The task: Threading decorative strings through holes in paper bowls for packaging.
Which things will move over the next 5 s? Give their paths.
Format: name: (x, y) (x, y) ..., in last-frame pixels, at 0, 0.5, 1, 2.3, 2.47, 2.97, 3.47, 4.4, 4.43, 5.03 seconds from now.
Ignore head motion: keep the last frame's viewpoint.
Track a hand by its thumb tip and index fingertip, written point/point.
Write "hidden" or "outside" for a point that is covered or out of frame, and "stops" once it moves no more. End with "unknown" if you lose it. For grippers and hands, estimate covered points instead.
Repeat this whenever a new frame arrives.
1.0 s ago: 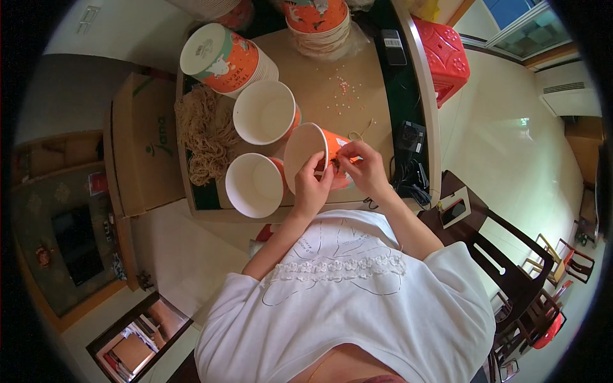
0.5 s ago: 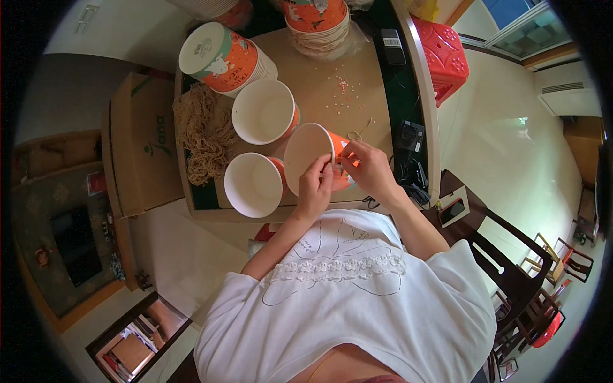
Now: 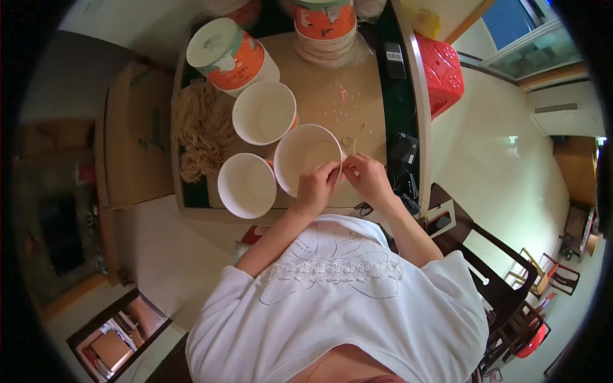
orange paper bowl with white interior: (308, 161) (305, 166) (306, 166) (309, 174) (312, 172) (313, 169) (313, 169) (307, 160) (307, 159) (316, 169)
single tan twine string: (349, 144) (345, 148) (347, 149) (347, 178) (339, 189) (332, 174) (316, 180) (336, 179) (336, 181) (329, 180)
left hand: (336, 170)/(337, 165) (331, 169)/(330, 164) (330, 165)/(326, 161) (333, 168)/(330, 170) (337, 169)/(339, 171) (330, 178)/(327, 174) (300, 184)/(297, 184) (334, 197)/(332, 195) (333, 201)/(331, 200) (294, 193)/(293, 182)
right hand: (347, 171)/(346, 168) (348, 170)/(347, 165) (349, 169)/(349, 164) (353, 180)/(356, 178) (328, 216)/(324, 211) (339, 171)/(337, 169) (334, 172)/(335, 172) (334, 165)/(335, 162) (334, 166)/(335, 163) (344, 172)/(346, 172)

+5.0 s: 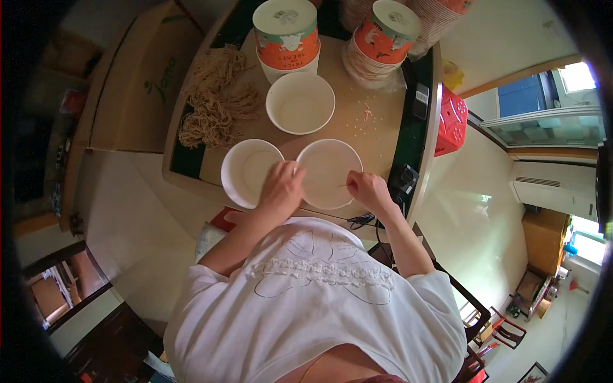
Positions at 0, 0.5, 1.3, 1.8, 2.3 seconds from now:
single tan twine string: (335, 187) (339, 189) (331, 187) (318, 173) (328, 182)
left hand: (304, 190)/(307, 179) (337, 182)/(334, 179) (324, 179)/(324, 177) (346, 192)/(338, 189) (343, 195)/(343, 192)

